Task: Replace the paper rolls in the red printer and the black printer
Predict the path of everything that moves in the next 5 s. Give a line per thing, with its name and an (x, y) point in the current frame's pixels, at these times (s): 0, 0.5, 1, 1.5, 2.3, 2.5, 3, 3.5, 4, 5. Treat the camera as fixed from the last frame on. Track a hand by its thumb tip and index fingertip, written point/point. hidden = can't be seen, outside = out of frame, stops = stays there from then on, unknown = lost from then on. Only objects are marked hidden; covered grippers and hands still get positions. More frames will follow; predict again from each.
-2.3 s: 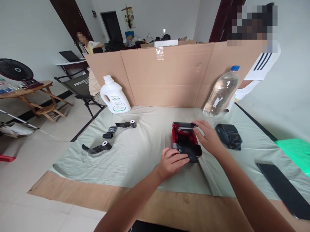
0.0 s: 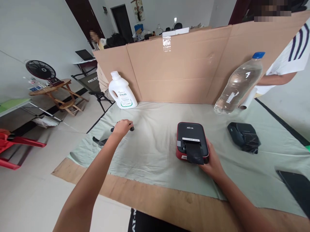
red printer with black lid: (192, 142) (191, 142) (150, 115) (130, 110) stops
small black printer: (244, 137) (244, 137) (244, 137) (244, 137) (244, 137) (243, 136) (217, 137) (188, 144) stops
right hand: (193, 156)/(203, 136) (191, 156)/(200, 135) (150, 126)/(155, 111) (129, 119)/(137, 106) (219, 138)/(219, 134) (240, 137)/(259, 133) (212, 143)/(231, 132) (183, 151)/(198, 139) (181, 152)/(201, 140) (181, 152)/(202, 139)

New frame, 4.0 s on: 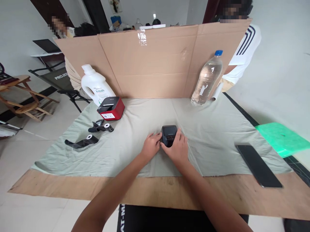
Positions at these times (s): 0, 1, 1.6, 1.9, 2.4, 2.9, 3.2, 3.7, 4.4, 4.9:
black paper roll with white core: (92, 139) (92, 139) (92, 139) (92, 139) (92, 139) (89, 138) (164, 146) (170, 129) (168, 132) hidden
black paper roll with white core: hidden (169, 132) (170, 131) (156, 122) (108, 138) stops
left hand: (157, 141)/(164, 134) (161, 131)/(162, 122) (168, 133)/(170, 131) (153, 126)/(153, 116) (106, 142)/(102, 132) (96, 138)/(95, 134) (159, 147)/(159, 140) (171, 150)/(163, 137) (172, 153)/(165, 138) (172, 156)/(161, 139)
right hand: (162, 142)/(179, 128) (162, 142)/(180, 127) (172, 137)/(180, 129) (190, 131)/(191, 128) (184, 132)/(187, 130) (174, 137)/(174, 134) (163, 152)/(159, 144) (170, 128)/(167, 126) (171, 124)/(172, 116) (174, 130)/(171, 126)

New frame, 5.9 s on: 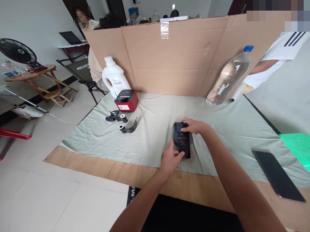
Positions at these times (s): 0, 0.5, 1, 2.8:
small black printer: (182, 137) (182, 137) (189, 130) (222, 117)
left hand: (184, 152)/(171, 139) (184, 152)/(169, 138) (186, 159)/(180, 142) (122, 98)/(123, 99)
right hand: (181, 130)/(181, 124) (181, 130)/(181, 124) (183, 128)/(192, 118) (129, 106)/(136, 94)

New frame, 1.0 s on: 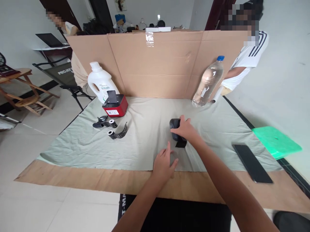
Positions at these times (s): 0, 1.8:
small black printer: (177, 130) (205, 116)
left hand: (177, 159)/(170, 143) (111, 102)/(112, 104)
right hand: (172, 129)/(180, 120) (118, 111)/(125, 98)

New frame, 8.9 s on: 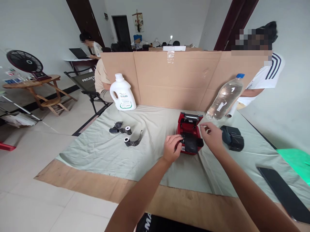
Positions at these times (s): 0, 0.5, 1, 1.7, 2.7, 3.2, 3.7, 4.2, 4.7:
black paper roll with white core: (188, 132) (189, 131) (178, 125) (170, 122) (172, 121) (176, 124) (177, 123) (173, 119) (137, 117)
left hand: (180, 142)/(184, 139) (181, 143)/(184, 140) (175, 121)/(175, 123) (169, 123)/(171, 122) (173, 120)/(173, 123) (174, 132)/(174, 116) (175, 127)/(177, 117) (175, 121)/(174, 120) (117, 106)/(118, 106)
right hand: (200, 125)/(197, 123) (190, 134)/(189, 132) (177, 125)/(177, 123) (173, 122)/(171, 123) (171, 124)/(170, 118) (175, 124)/(172, 117) (177, 123)/(175, 117) (177, 122)/(177, 119) (137, 116)/(136, 116)

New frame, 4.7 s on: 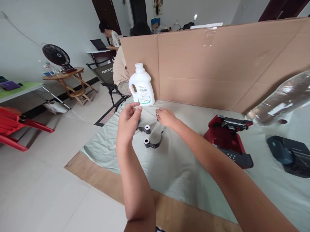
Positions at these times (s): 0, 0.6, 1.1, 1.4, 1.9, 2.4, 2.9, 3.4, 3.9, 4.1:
red printer with black lid: (227, 142) (227, 142) (227, 142) (227, 142) (227, 142) (227, 142) (230, 148) (228, 148) (225, 148) (225, 148)
black paper roll with white core: (148, 143) (148, 143) (180, 127) (228, 133) (227, 144) (231, 146) hidden hidden hidden hidden
left hand: (142, 106)/(141, 105) (135, 105)/(135, 108) (170, 112)/(168, 112) (227, 151)/(216, 120) (234, 172)/(238, 160) (234, 164)/(232, 161) (238, 171)/(233, 172) (234, 176)/(233, 176) (219, 145)/(211, 135) (218, 145)/(210, 135)
right hand: (158, 116)/(157, 115) (145, 126)/(143, 122) (187, 129)/(186, 125) (233, 136)/(235, 131) (231, 143)/(226, 137) (236, 140)/(234, 142) (247, 139)/(245, 141) (241, 149)/(236, 139) (243, 149)/(232, 135) (242, 149)/(232, 136)

